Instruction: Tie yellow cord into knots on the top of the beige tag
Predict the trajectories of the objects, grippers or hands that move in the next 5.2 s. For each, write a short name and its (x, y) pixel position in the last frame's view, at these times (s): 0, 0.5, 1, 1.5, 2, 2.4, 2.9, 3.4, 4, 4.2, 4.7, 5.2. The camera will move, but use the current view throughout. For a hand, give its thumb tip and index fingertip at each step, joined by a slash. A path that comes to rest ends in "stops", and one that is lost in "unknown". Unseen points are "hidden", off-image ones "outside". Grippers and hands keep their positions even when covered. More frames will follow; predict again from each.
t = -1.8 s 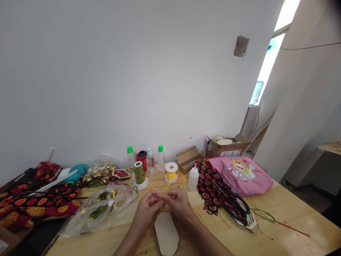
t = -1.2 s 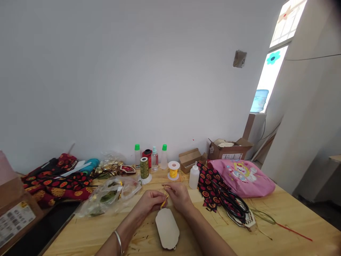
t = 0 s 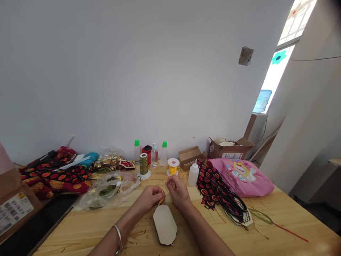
beige tag: (165, 225) (166, 223) (167, 223) (166, 225) (164, 220) (164, 219) (167, 225) (166, 221) (167, 221) (167, 221) (174, 224) (172, 224)
left hand: (165, 195)/(162, 201) (167, 197)/(165, 202) (169, 195)/(166, 200) (166, 190)/(163, 201) (161, 186)/(160, 197) (160, 186)/(160, 196) (164, 193)/(163, 199) (163, 194)/(163, 193) (162, 190)/(162, 189) (160, 187)/(160, 188) (149, 179)/(145, 170) (162, 192)/(165, 198)
right hand: (169, 184)/(168, 185) (167, 184)/(167, 184) (169, 185)/(169, 187) (168, 183)/(172, 195) (167, 187)/(167, 197) (168, 186)/(168, 195) (166, 186)/(165, 192) (166, 187)/(164, 192) (164, 188)/(162, 194) (160, 198)/(159, 199) (164, 196)/(165, 206) (164, 203)/(169, 207)

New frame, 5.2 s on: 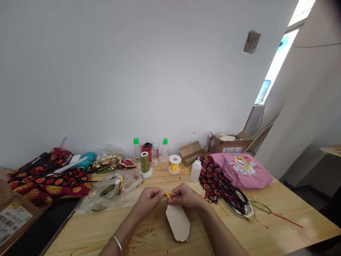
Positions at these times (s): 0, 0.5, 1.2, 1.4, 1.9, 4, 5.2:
beige tag: (178, 222) (177, 221) (176, 216) (175, 216) (173, 212) (165, 223) (172, 214)
yellow cord: (167, 194) (167, 194) (166, 189) (166, 190) (164, 188) (168, 189) (170, 190)
left hand: (166, 192)/(169, 197) (167, 191)/(168, 197) (164, 188)/(166, 191) (164, 188)/(165, 192) (161, 185)/(162, 189) (165, 193)/(160, 202) (169, 191)/(171, 197)
right hand: (169, 202)/(174, 205) (168, 197)/(171, 202) (177, 185)/(176, 186) (176, 188)/(174, 187) (169, 190)/(168, 189) (170, 188)/(168, 191) (176, 178)/(179, 190)

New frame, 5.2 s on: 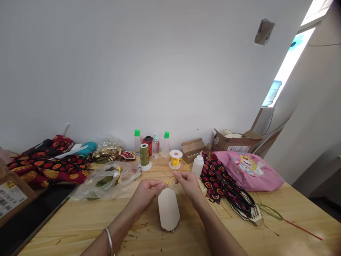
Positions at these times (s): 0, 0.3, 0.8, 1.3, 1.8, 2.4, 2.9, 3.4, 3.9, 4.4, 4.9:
beige tag: (168, 209) (170, 215) (169, 208) (172, 214) (177, 217) (172, 210) stops
left hand: (166, 184)/(168, 191) (167, 186)/(168, 189) (163, 180)/(165, 181) (164, 181)/(165, 185) (165, 183)/(166, 187) (164, 183)/(168, 185) (164, 182)/(167, 188) (164, 184)/(166, 183) (163, 182)/(164, 183) (163, 181)/(163, 179) (165, 183)/(165, 180)
right hand: (174, 172)/(177, 184) (176, 172)/(174, 179) (167, 180)/(168, 180) (165, 188)/(170, 191) (175, 181)/(171, 177) (165, 187)/(159, 182) (164, 188)/(163, 183) (167, 186)/(165, 186) (167, 184)/(164, 190) (167, 183)/(165, 193) (168, 178)/(166, 181)

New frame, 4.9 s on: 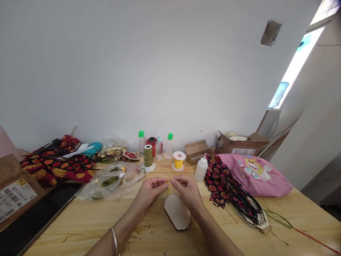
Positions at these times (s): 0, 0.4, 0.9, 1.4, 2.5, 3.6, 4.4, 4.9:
beige tag: (177, 212) (178, 211) (179, 211) (182, 212) (182, 214) (183, 221) (176, 213) (180, 216)
yellow cord: (168, 183) (169, 186) (171, 185) (175, 186) (174, 187) (176, 193) (166, 188) (167, 193)
left hand: (169, 185)/(169, 182) (167, 182)/(169, 186) (170, 184)/(172, 184) (171, 186)/(173, 188) (173, 186)/(174, 189) (176, 195)/(176, 200) (166, 185)/(165, 191) (168, 185)/(168, 189)
right hand: (172, 180)/(170, 182) (180, 173)/(178, 176) (182, 170)/(181, 174) (186, 169)/(186, 171) (186, 169)/(187, 171) (182, 171)/(182, 173) (169, 184)/(166, 187) (166, 190)/(166, 195)

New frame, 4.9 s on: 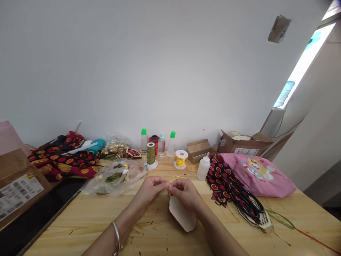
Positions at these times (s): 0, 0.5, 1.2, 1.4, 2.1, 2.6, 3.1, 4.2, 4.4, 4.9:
yellow cord: (169, 190) (171, 188) (173, 188) (173, 188) (165, 186) (164, 189) (166, 183) (164, 188) (163, 188) (167, 186)
left hand: (171, 183)/(170, 186) (170, 184)/(162, 193) (172, 185)/(170, 190) (172, 186)/(168, 193) (167, 189)/(162, 193) (165, 185)/(163, 190) (166, 179)/(162, 190) (164, 185)/(162, 188) (164, 185)/(162, 188) (165, 183)/(164, 178)
right hand: (168, 188)/(168, 192) (173, 180)/(170, 186) (176, 175)/(177, 177) (173, 179)/(173, 180) (168, 187)/(164, 186) (165, 191)/(162, 191) (170, 187)/(167, 188) (167, 194)/(161, 193) (168, 194)/(162, 193) (169, 188)/(169, 186)

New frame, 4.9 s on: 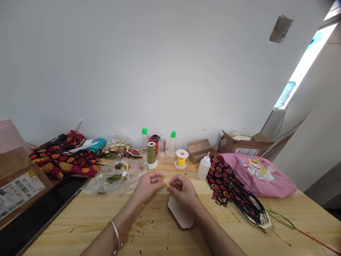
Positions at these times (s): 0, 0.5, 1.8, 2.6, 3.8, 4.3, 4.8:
beige tag: (181, 213) (183, 213) (183, 211) (183, 209) (182, 206) (181, 202) (185, 206)
yellow cord: (167, 185) (172, 189) (171, 187) (172, 184) (172, 183) (173, 181) (175, 183)
left hand: (166, 182)/(164, 178) (169, 182)/(169, 172) (169, 181)/(169, 176) (169, 181)/(170, 182) (171, 181)/(172, 183) (171, 179)/(171, 181) (172, 187)/(175, 179)
right hand: (169, 188)/(169, 185) (171, 184)/(171, 187) (178, 180)/(176, 178) (176, 178)/(173, 182) (179, 174)/(179, 179) (183, 172)/(183, 177) (178, 174)/(178, 180)

